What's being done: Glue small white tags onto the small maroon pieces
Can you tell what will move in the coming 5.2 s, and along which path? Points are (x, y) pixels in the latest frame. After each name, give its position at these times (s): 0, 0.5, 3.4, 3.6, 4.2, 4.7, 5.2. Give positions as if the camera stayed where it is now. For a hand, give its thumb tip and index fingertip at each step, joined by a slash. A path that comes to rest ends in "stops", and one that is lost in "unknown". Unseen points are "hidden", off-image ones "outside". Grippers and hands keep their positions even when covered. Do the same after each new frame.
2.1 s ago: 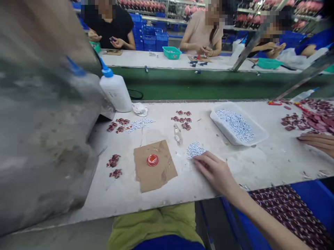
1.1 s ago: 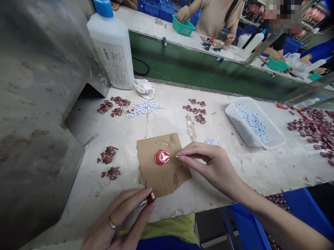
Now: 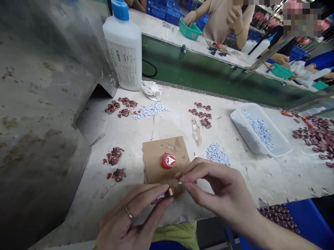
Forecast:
small maroon piece: (167, 193) (167, 192) (189, 103) stops
small maroon piece: hidden hidden hidden (142, 207) (139, 199) (157, 194) (160, 193)
small white tag: (180, 183) (173, 188) hidden hidden hidden hidden hidden
small white tag: hidden hidden hidden (199, 166) (175, 160) (175, 160) (175, 184)
right hand: (185, 184)/(183, 187) (181, 194)/(173, 195) (212, 173)/(208, 174) (204, 169)/(201, 171) (183, 161)/(176, 163) (183, 162)/(176, 162) (181, 189)/(177, 188)

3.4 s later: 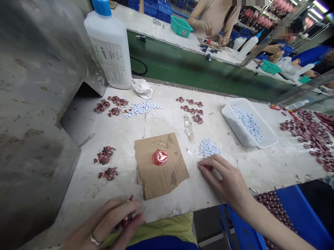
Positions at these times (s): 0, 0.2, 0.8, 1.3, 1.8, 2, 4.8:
small maroon piece: hidden (136, 203) (134, 196) (152, 190) (155, 191) (154, 190) (203, 111)
small white tag: hidden (191, 161) (166, 156) (166, 156) (165, 179) (160, 182) hidden
right hand: (204, 167)/(200, 168) (196, 163)/(193, 165) (174, 157)/(167, 158) (174, 158)/(166, 157) (171, 183)/(167, 181) (166, 185)/(162, 186) (184, 155)/(184, 153)

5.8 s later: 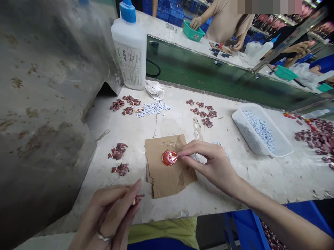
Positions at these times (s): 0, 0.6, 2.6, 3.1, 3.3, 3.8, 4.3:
small white tag: (176, 156) (168, 185) hidden hidden hidden hidden hidden
small white tag: hidden hidden hidden hidden (205, 163) (202, 164) (185, 159)
right hand: (182, 156)/(178, 158) (173, 189)/(170, 190) (221, 162)/(215, 161) (220, 165)/(214, 162) (211, 166)/(205, 164) (206, 167)/(202, 165) (188, 160)/(184, 160)

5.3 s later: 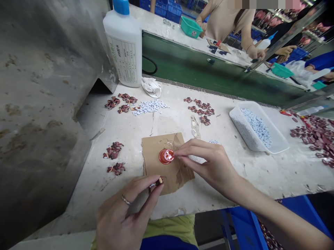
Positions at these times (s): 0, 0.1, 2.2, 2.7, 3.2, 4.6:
small white tag: hidden hidden hidden (205, 161) (204, 162) (173, 155)
right hand: (181, 157)/(174, 158) (183, 161)/(176, 163) (216, 156)/(211, 155) (218, 166)/(207, 164) (209, 162)/(207, 165) (183, 156)/(175, 156)

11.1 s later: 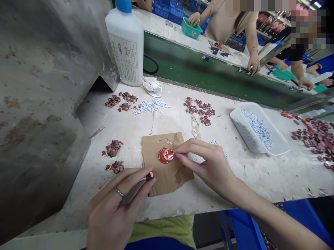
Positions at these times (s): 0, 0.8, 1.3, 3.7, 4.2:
small maroon piece: (148, 177) (161, 185) (161, 184) hidden hidden
small white tag: (173, 153) (167, 183) (164, 182) hidden hidden
small white tag: hidden hidden hidden (196, 154) (172, 152)
left hand: (148, 180)/(151, 172) (159, 192)/(162, 183) (158, 190)/(163, 184) unknown
right hand: (179, 155)/(174, 156) (172, 187)/(168, 189) (174, 192)/(162, 187) (197, 157)/(196, 156) (178, 154)/(173, 155)

